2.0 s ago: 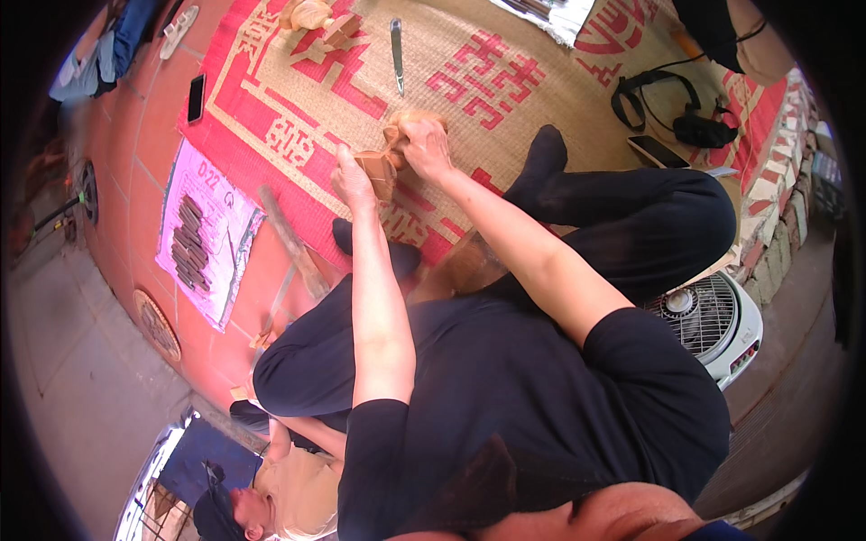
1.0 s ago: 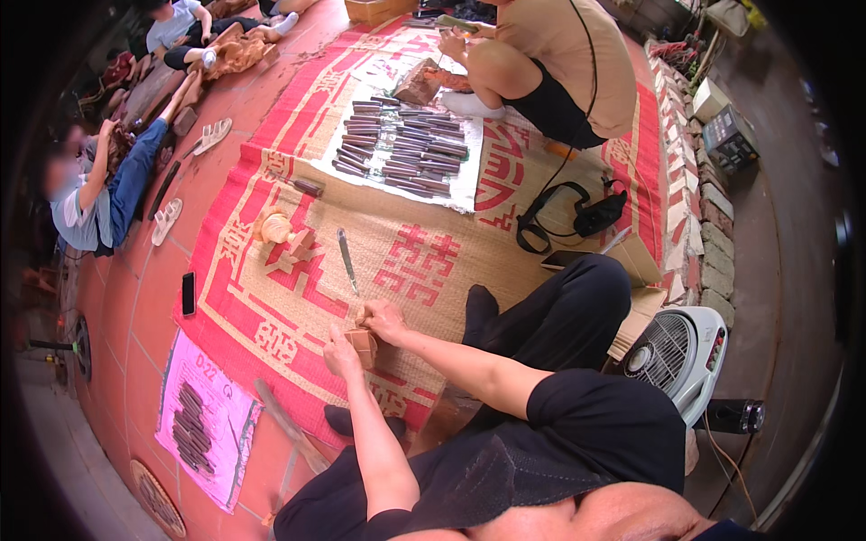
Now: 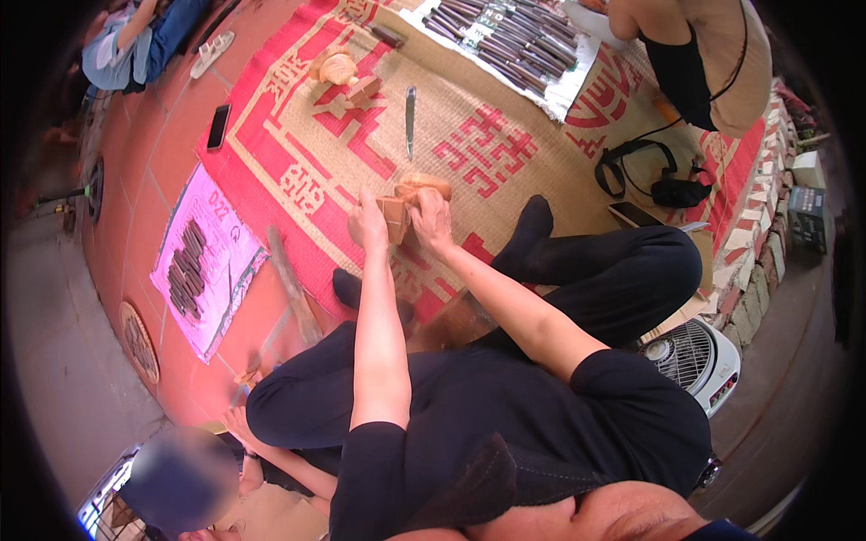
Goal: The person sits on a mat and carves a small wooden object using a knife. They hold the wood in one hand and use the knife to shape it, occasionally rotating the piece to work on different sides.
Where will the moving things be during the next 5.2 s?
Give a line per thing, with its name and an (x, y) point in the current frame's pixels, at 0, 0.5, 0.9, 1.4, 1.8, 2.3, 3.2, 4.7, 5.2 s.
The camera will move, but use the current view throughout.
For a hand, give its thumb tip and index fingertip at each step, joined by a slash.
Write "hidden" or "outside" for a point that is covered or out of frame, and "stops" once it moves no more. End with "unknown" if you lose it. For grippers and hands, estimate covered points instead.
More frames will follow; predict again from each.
carved wooden figurine with square block end: (403, 206) (391, 206) (375, 206) (391, 225) (390, 216) (395, 221) (408, 206) stops
small dark piece of sandpaper: hidden (454, 187) (446, 148) (447, 147) (452, 141) (451, 180) (439, 179) hidden hidden
left hand: (360, 188)/(370, 203) (332, 210)/(352, 220) (279, 243)/(317, 248) (316, 272)/(336, 262) (302, 275)/(317, 265) (331, 214)/(350, 224) (370, 184)/(377, 190) (380, 185)/(390, 193) (379, 186)/(391, 195)
right hand: (410, 203)/(415, 200) (455, 173)/(457, 169) (442, 147)/(438, 144) (448, 147)/(443, 144) (449, 150)/(442, 143) (451, 164)/(454, 167) (437, 172)/(437, 182) (418, 200)/(410, 198) (418, 191)/(412, 192)

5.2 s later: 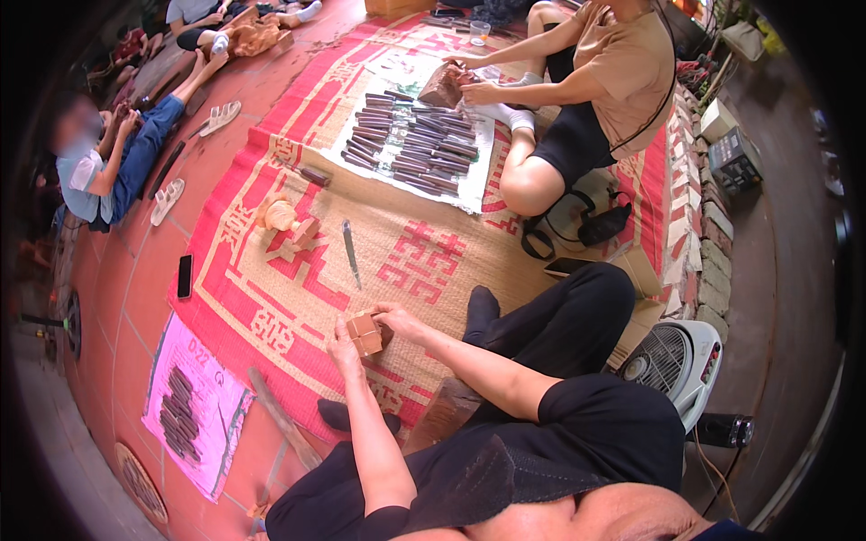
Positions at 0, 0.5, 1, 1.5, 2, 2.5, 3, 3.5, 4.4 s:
right hand: (372, 315)/(368, 317) (376, 314)/(371, 309) (373, 321)/(372, 318) (374, 324)/(367, 319) (375, 323)/(366, 319) (377, 336)/(375, 331) (376, 337)/(372, 331) (378, 344)/(380, 338) (375, 343)/(374, 338)

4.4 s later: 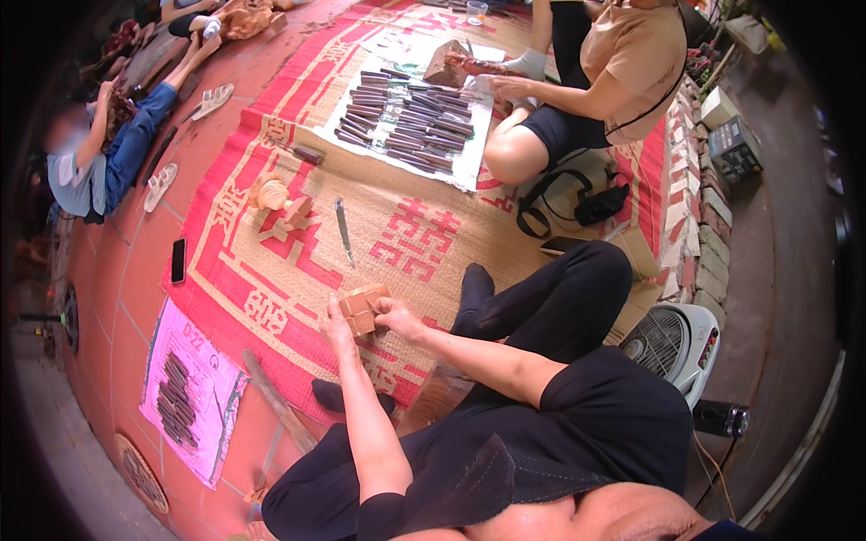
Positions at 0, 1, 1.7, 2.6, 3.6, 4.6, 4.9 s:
right hand: (370, 321)/(368, 316) (371, 315)/(368, 308) (379, 319)/(375, 312) (371, 302)/(366, 299) (367, 302)/(358, 299) (370, 305)/(365, 304) (363, 300)/(357, 298)

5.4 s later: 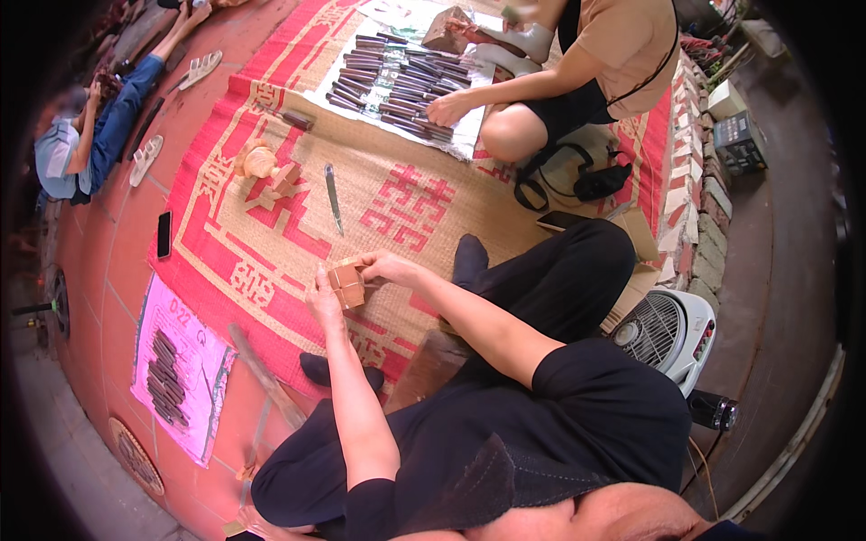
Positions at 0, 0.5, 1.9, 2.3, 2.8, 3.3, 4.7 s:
carved wooden figurine with square block end: (348, 283) (346, 281) (331, 282) (334, 297) (341, 303) stops
small dark piece of sandpaper: hidden (376, 290) (349, 281) (349, 281) (335, 306) (330, 319) (335, 305)
left hand: (318, 268)/(326, 272) (316, 268)/(326, 273) (288, 279)/(309, 280) (288, 307)/(308, 310) (292, 315)/(311, 319) stops
right hand: (358, 278)/(350, 274) (363, 283)/(357, 277) (348, 284)/(346, 279) (351, 287)/(348, 286) (341, 308)/(338, 306) (339, 320)/(339, 313) (341, 313)/(339, 307)

